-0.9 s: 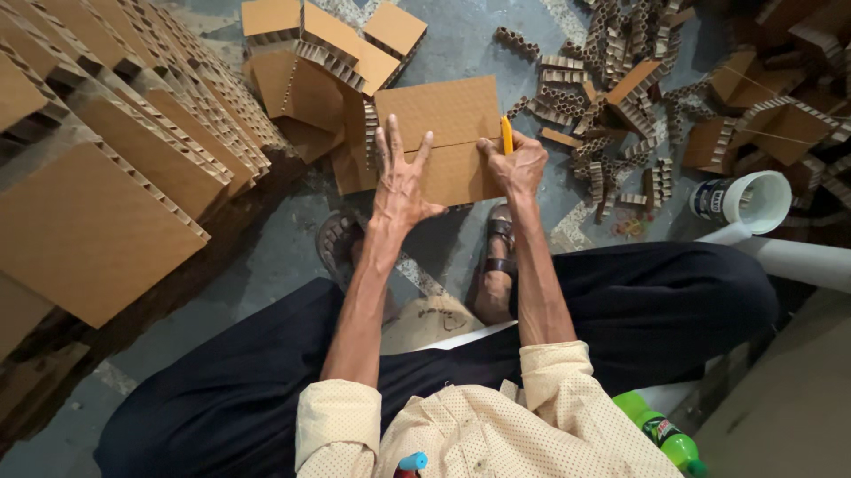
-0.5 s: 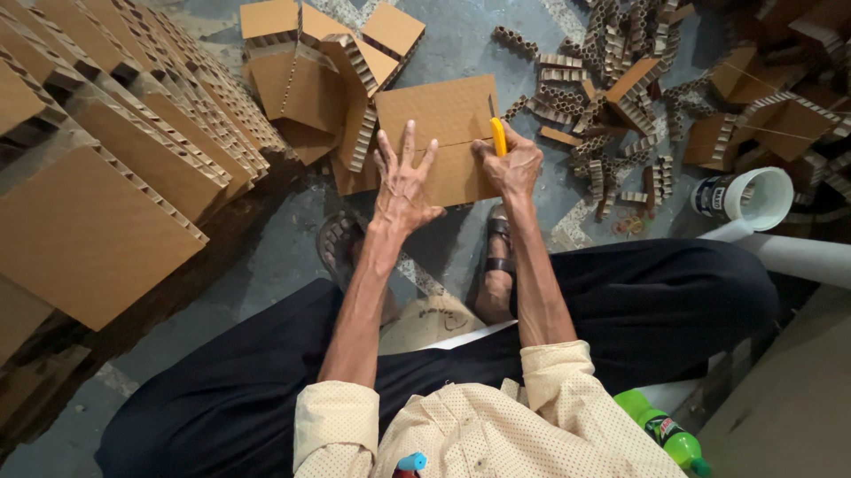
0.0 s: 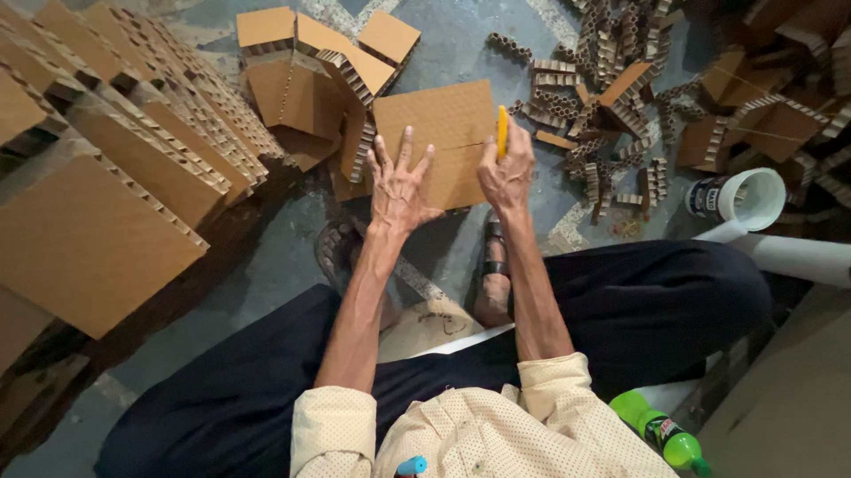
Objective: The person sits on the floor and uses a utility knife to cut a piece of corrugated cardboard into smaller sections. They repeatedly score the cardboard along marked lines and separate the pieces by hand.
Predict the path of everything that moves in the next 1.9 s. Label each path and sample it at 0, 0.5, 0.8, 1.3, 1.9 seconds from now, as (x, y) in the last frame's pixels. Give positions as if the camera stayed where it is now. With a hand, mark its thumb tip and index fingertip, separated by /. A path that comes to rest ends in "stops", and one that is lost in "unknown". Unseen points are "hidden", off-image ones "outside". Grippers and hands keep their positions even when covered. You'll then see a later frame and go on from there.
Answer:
yellow utility knife: (503, 133) (446, 107) (447, 110) (461, 197) (460, 231)
right hand: (489, 138)/(506, 106) (446, 115)/(447, 88) (447, 113)/(448, 92) (457, 199)/(455, 181) (455, 236)/(459, 208)

